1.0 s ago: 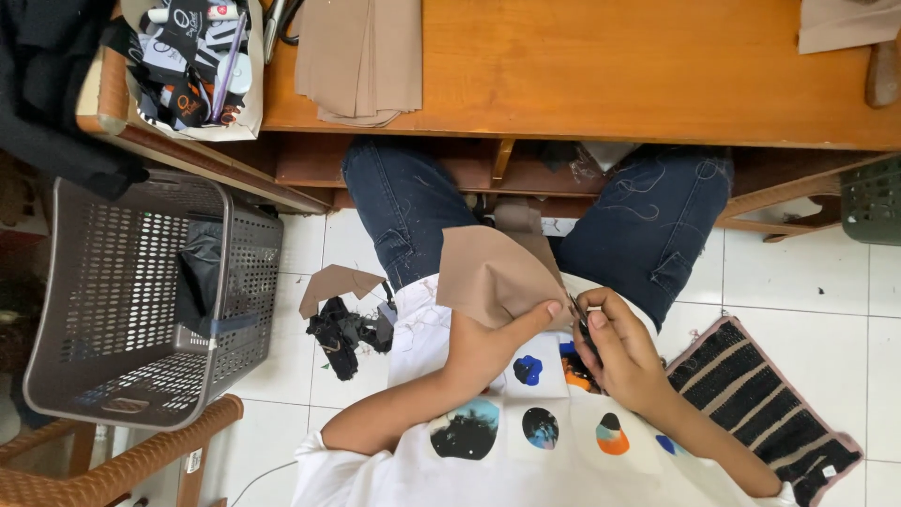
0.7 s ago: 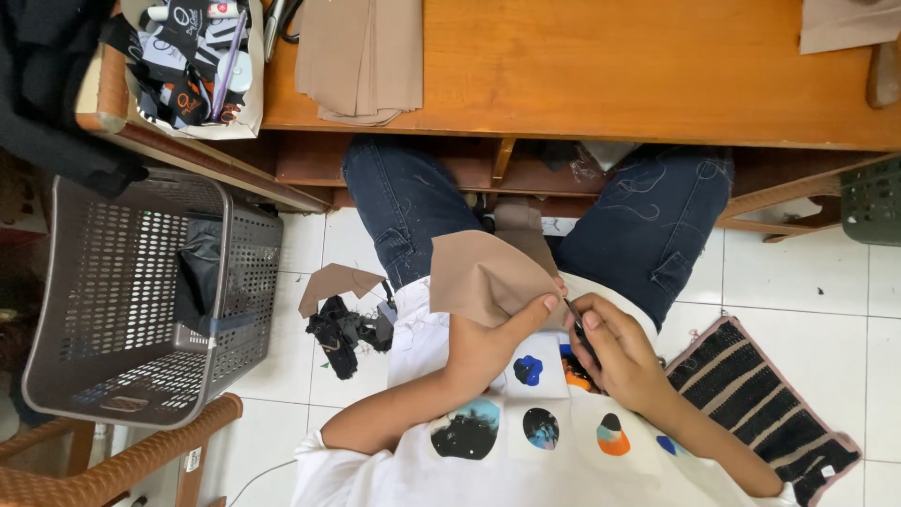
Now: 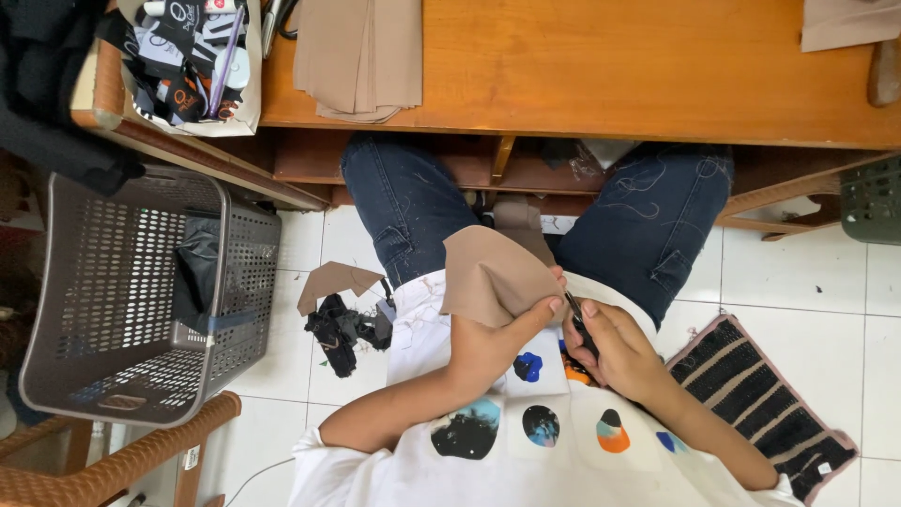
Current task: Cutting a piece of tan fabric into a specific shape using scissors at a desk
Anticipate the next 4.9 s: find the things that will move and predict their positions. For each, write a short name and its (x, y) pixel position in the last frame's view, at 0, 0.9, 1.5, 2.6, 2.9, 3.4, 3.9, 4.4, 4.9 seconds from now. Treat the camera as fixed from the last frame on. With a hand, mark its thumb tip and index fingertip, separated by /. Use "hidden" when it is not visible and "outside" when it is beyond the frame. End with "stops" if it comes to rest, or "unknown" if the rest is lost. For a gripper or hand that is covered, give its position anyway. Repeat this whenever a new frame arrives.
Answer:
left hand: (558, 294)/(551, 275) (562, 299)/(548, 275) (565, 296)/(548, 272) (544, 293)/(525, 273) stops

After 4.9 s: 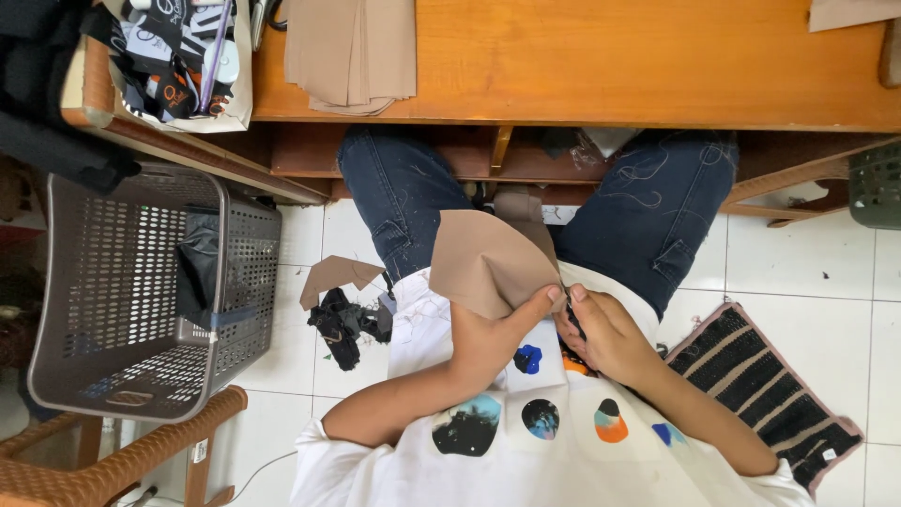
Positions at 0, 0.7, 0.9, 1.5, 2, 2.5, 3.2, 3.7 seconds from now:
left hand: (551, 291)/(519, 261) (562, 297)/(529, 268) (563, 295)/(530, 268) (559, 295)/(529, 269) (560, 294)/(535, 271) (565, 296)/(536, 275) (565, 296)/(536, 270) (559, 295)/(529, 266)

